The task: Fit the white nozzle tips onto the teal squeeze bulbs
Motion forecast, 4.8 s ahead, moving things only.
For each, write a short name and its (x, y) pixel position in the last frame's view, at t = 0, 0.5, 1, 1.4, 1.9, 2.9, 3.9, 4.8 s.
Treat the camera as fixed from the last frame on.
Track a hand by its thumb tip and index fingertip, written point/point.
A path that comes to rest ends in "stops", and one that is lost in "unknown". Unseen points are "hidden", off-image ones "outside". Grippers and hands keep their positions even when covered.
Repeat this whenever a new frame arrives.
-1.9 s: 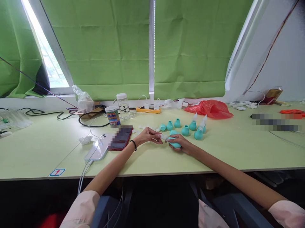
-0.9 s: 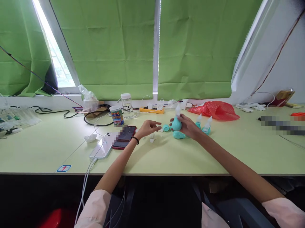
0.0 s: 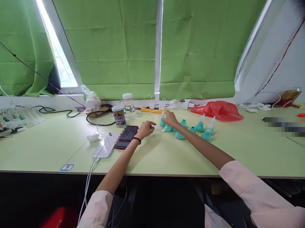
left hand: (153, 128)/(157, 126) (159, 127)/(160, 124) (154, 135)/(153, 132) (154, 135)/(156, 131) (153, 134)/(155, 131) (160, 128)/(162, 129) (170, 143)/(166, 137) (162, 129)/(161, 135)
right hand: (164, 119)/(165, 115) (160, 133)/(159, 129) (161, 138)/(162, 135) (165, 135)/(165, 134) (167, 138)/(165, 137) (165, 128)/(164, 128) (169, 126)/(167, 126) (166, 129)/(165, 127)

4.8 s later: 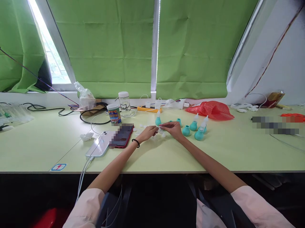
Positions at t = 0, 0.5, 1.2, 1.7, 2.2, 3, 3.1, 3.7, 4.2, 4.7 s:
teal squeeze bulb: (178, 135) (178, 135) (178, 135) (178, 135) (178, 135) (178, 135) (178, 135) (178, 135) (173, 132) (172, 124)
left hand: (158, 128)/(156, 134) (158, 127)/(155, 133) (158, 127)/(155, 133) (158, 126)/(154, 134) (157, 125)/(155, 132) (158, 125)/(157, 129) (157, 125)/(155, 128) (155, 128)/(152, 127) (154, 124)/(157, 125) (158, 125)/(159, 125)
right hand: (161, 127)/(161, 125) (161, 129)/(159, 128) (160, 132)/(158, 130) (159, 132)/(160, 126) (159, 130)/(159, 124) (161, 129)/(160, 122) (165, 126)/(164, 121) (170, 131)/(173, 129) (173, 134)/(173, 130) (173, 123)/(170, 120)

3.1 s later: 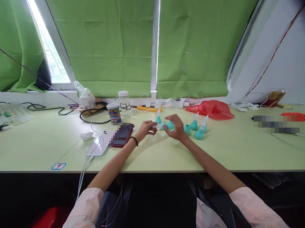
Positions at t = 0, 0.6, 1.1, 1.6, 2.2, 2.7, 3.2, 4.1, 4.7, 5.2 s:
teal squeeze bulb: (177, 135) (177, 135) (174, 132) (172, 123) (171, 126) (169, 127) (168, 128) (170, 131) (166, 129) (163, 134)
translucent nozzle collar: (159, 126) (157, 127) (157, 126) (160, 126) (162, 126) (161, 127) (160, 129) (164, 131) (158, 128) (156, 133)
left hand: (157, 124)/(155, 127) (155, 127)/(152, 126) (154, 124)/(157, 124) (158, 124)/(159, 125) (160, 127)/(161, 126) (161, 128)/(160, 128) (161, 132)/(160, 129) (162, 134)/(165, 131) (156, 123)/(157, 130) (155, 126)/(151, 135)
right hand: (165, 125)/(164, 121) (170, 130)/(173, 128) (173, 134)/(173, 130) (173, 122)/(170, 119) (170, 127)/(169, 123) (165, 131)/(166, 125) (163, 133)/(163, 127) (166, 134)/(165, 129) (162, 131)/(162, 127) (158, 136)/(158, 132)

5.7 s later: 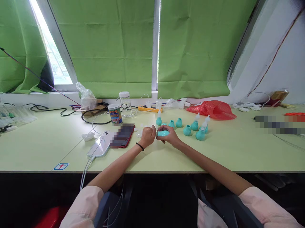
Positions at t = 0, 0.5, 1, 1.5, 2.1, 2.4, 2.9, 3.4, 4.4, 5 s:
teal squeeze bulb: (163, 134) (170, 127) (172, 124) (170, 125) (170, 126) (170, 126) (170, 126) (169, 126) (164, 133) (165, 133)
translucent nozzle collar: (157, 134) (160, 125) (163, 122) (162, 124) (162, 125) (162, 125) (161, 126) stops
white nozzle tip: hidden hidden hidden (160, 134) (156, 126) (157, 124) stops
left hand: (156, 125)/(152, 136) (151, 120)/(155, 129) (165, 136)/(166, 129) (161, 135)/(163, 136) (154, 122)/(153, 122) (154, 123)/(154, 122) (154, 123)/(155, 121) (154, 123)/(155, 122) (155, 123)/(157, 122) (156, 122)/(160, 122)
right hand: (157, 138)/(159, 132) (162, 129)/(165, 125) (165, 124)/(169, 122) (164, 126)/(167, 124) (163, 127)/(167, 124) (164, 126)/(168, 124) (163, 128)/(167, 125) (163, 128)/(166, 125) (161, 126)/(159, 130) (162, 125)/(159, 130)

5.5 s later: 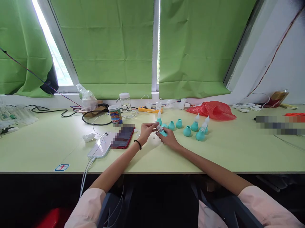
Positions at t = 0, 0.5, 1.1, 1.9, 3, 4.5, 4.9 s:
teal squeeze bulb: (163, 132) (163, 139) (165, 138) (164, 138) (174, 133) (176, 131) (176, 131)
translucent nozzle collar: (160, 129) (160, 130) (162, 130) (162, 128) (176, 125) stops
white nozzle tip: (158, 125) (158, 126) (160, 125) (162, 125) (176, 121) stops
left hand: (158, 123)/(160, 126) (157, 123)/(161, 126) (158, 123)/(163, 123) (160, 124)/(163, 125) (153, 134)/(158, 132) (149, 132)/(152, 129) (149, 131)/(152, 130)
right hand: (157, 133)/(158, 133) (156, 132)/(158, 135) (158, 132)/(159, 133) (160, 130)/(162, 131) (173, 122)/(175, 117) (156, 130)/(154, 129) (155, 129)/(153, 128)

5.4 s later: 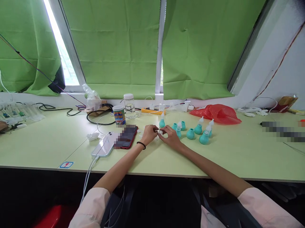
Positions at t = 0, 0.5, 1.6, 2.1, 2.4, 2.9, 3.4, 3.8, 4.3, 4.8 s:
translucent nozzle piece: (160, 132) (161, 130) (162, 129) (163, 130) (163, 129) (163, 130) (163, 129) (163, 129) (163, 129) (162, 125)
left hand: (156, 131)/(159, 130) (160, 129)/(161, 128) (162, 129)/(163, 126) (161, 129)/(164, 126) (163, 133)/(165, 125) (163, 133)/(163, 127) (163, 132)/(164, 125) (164, 133)/(163, 130) (163, 132)/(164, 128) (162, 128)/(161, 125)
right hand: (160, 134)/(159, 131) (162, 129)/(163, 130) (164, 127)/(165, 130) (164, 127)/(166, 130) (165, 126)/(166, 129) (165, 126)/(165, 130) (165, 126)/(165, 129) (165, 126)/(166, 130) (166, 126)/(166, 129) (165, 129)/(166, 125)

